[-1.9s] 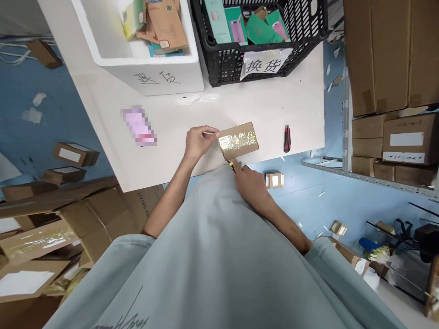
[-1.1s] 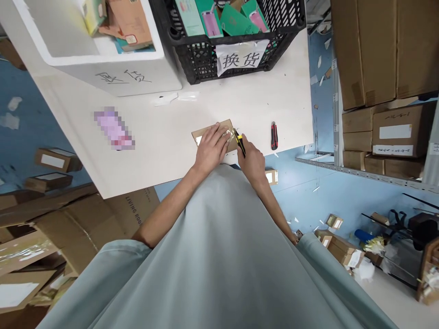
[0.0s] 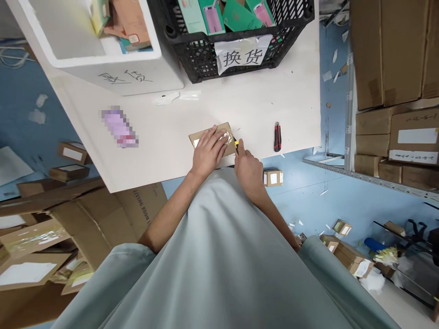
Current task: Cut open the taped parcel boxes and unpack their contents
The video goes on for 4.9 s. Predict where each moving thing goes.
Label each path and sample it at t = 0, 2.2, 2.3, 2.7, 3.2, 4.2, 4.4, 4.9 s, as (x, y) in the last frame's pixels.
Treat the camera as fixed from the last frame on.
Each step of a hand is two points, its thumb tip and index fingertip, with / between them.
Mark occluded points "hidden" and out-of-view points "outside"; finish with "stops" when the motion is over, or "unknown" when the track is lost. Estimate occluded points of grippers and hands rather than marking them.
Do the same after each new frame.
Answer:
small taped cardboard box: (212, 143) (194, 150) (190, 153) (210, 146) (213, 144) (214, 143) (214, 142) (219, 144)
yellow and black utility knife: (237, 147) hidden (226, 143) (241, 141) (218, 144) (202, 145) (207, 145) (258, 137)
left hand: (226, 145)/(229, 137) (187, 164)/(185, 151) (175, 167)/(173, 156) (188, 156)/(187, 150) (195, 152)/(192, 143) stops

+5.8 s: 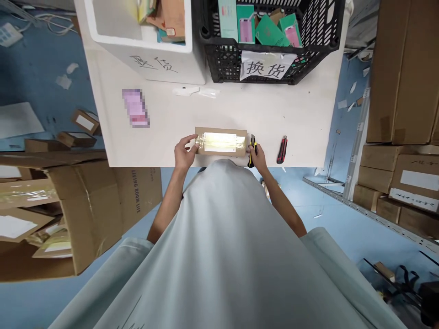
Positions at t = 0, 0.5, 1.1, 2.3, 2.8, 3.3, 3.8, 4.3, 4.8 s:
small taped cardboard box: (221, 143) (222, 136) (215, 140) (215, 141) (216, 144) (213, 138) (213, 138) (215, 141) (215, 144)
yellow and black utility knife: (252, 151) (237, 150) (211, 150) (158, 152) (167, 171) (226, 159) (229, 142) (230, 149) (237, 163)
left hand: (197, 144)/(196, 136) (198, 144)/(195, 139) (197, 130)/(197, 128) (200, 133)/(199, 130) (199, 133)/(201, 130) (226, 143)/(229, 137) (232, 144)/(235, 140) (230, 146)/(235, 141) (229, 149)/(233, 142)

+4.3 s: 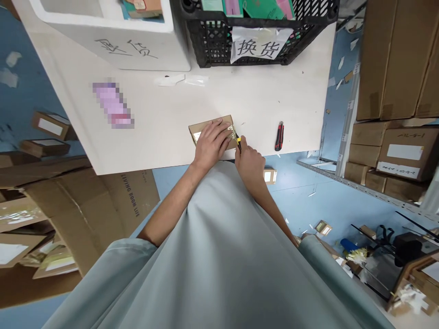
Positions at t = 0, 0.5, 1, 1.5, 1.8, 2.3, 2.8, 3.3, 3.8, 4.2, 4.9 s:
small taped cardboard box: (213, 135) (216, 139) (194, 141) (180, 147) (203, 140) (211, 143) (212, 144) (213, 132) (216, 136) (217, 139) (220, 139)
yellow and black utility knife: (239, 143) (243, 157) (253, 130) (256, 139) stops
left hand: (230, 139)/(233, 133) (229, 142)/(232, 134) (188, 153)/(187, 138) (168, 157)/(162, 145) (184, 145)/(183, 140) (191, 140)/(191, 153) (203, 149)/(194, 138) (201, 147)/(192, 126) (215, 146)/(216, 146) (193, 147)/(187, 139) (228, 132)/(232, 128)
right hand: (237, 148)/(241, 137) (236, 163)/(244, 150) (251, 134)/(256, 124) (219, 133)/(219, 132) (235, 134)/(236, 133) (241, 135)/(243, 140) (243, 125)/(245, 121) (240, 107)/(243, 111) (229, 143)/(230, 142) (243, 149)/(249, 134) (242, 149)/(246, 133)

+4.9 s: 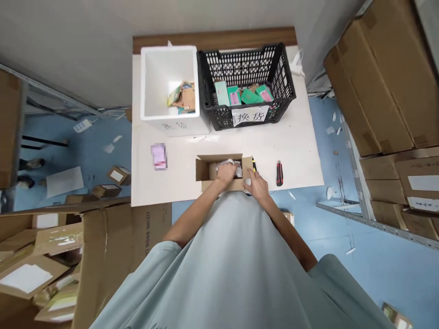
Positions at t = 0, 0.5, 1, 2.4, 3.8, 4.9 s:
flat orange packet with colorful print: hidden (230, 167) (235, 163) (237, 160) (244, 154) (241, 148)
white foam wrapping sheet: (232, 168) (219, 164) (214, 161) (216, 170) stops
left hand: (232, 169)/(236, 166) (212, 165)/(219, 160) (208, 158)/(212, 154) (235, 154)/(233, 136) (231, 161)/(224, 150) (247, 168)/(245, 158)
right hand: (244, 182)/(248, 169) (243, 177)/(243, 168) (242, 166)/(243, 170) (250, 161)/(243, 156) (253, 160)/(251, 152) (244, 158)/(244, 154)

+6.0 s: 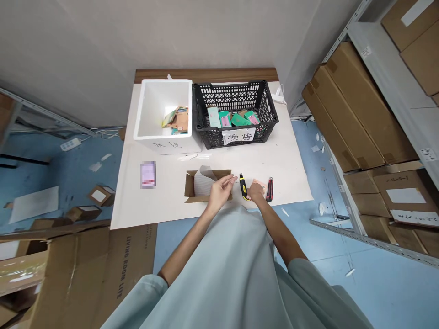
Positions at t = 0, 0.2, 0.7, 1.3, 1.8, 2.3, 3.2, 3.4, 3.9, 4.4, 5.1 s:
flat orange packet with colorful print: (231, 179) (232, 180) (249, 177) (231, 182) (223, 169) (214, 181) (199, 179) (197, 182) (193, 142) (198, 151) (181, 112)
left hand: (236, 180)/(235, 176) (236, 181)/(235, 177) (240, 179)/(235, 175) (222, 184)/(224, 183) (185, 183)/(184, 173) (141, 185)/(141, 188) (106, 179)/(128, 182) (109, 176)/(140, 180) (94, 143)/(117, 138) (122, 150)/(140, 145) (101, 130)/(105, 117)
right hand: (248, 192)/(250, 190) (252, 191)/(253, 187) (259, 180)/(254, 180) (238, 184)/(230, 180) (207, 175)/(215, 174) (177, 183)/(186, 180) (128, 178)/(151, 186) (140, 178)/(156, 184) (129, 142)/(150, 136) (149, 150)/(168, 140) (163, 130)/(178, 122)

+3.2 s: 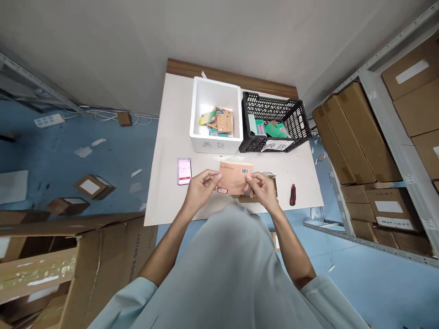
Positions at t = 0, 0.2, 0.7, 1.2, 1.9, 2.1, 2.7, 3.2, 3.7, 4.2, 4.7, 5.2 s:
small taped cardboard box: (259, 188) (259, 188) (259, 188) (259, 188) (259, 188) (259, 188) (254, 189) (280, 188) (325, 239) (352, 303) hidden hidden
flat orange packet with colorful print: (235, 178) (231, 181) (231, 143) (232, 152) (224, 114) stops
left hand: (223, 174)/(220, 178) (217, 171)/(222, 176) (224, 143)/(219, 138) (233, 150)/(228, 146) (231, 133)/(221, 119) (233, 164)/(225, 156) (233, 179)/(233, 185) (264, 176)/(259, 178) (320, 213)/(310, 213) (360, 276)/(345, 274) (296, 196)/(287, 198) (225, 221)/(220, 218)
right hand: (247, 175)/(246, 183) (246, 176)/(240, 182) (246, 145)/(244, 140) (250, 153)/(251, 144) (275, 140)/(269, 131) (283, 160)/(281, 157) (275, 185)/(268, 185) (305, 194)/(294, 188) (346, 266)/(335, 258) outside (323, 207)/(317, 204) (257, 190)/(253, 188)

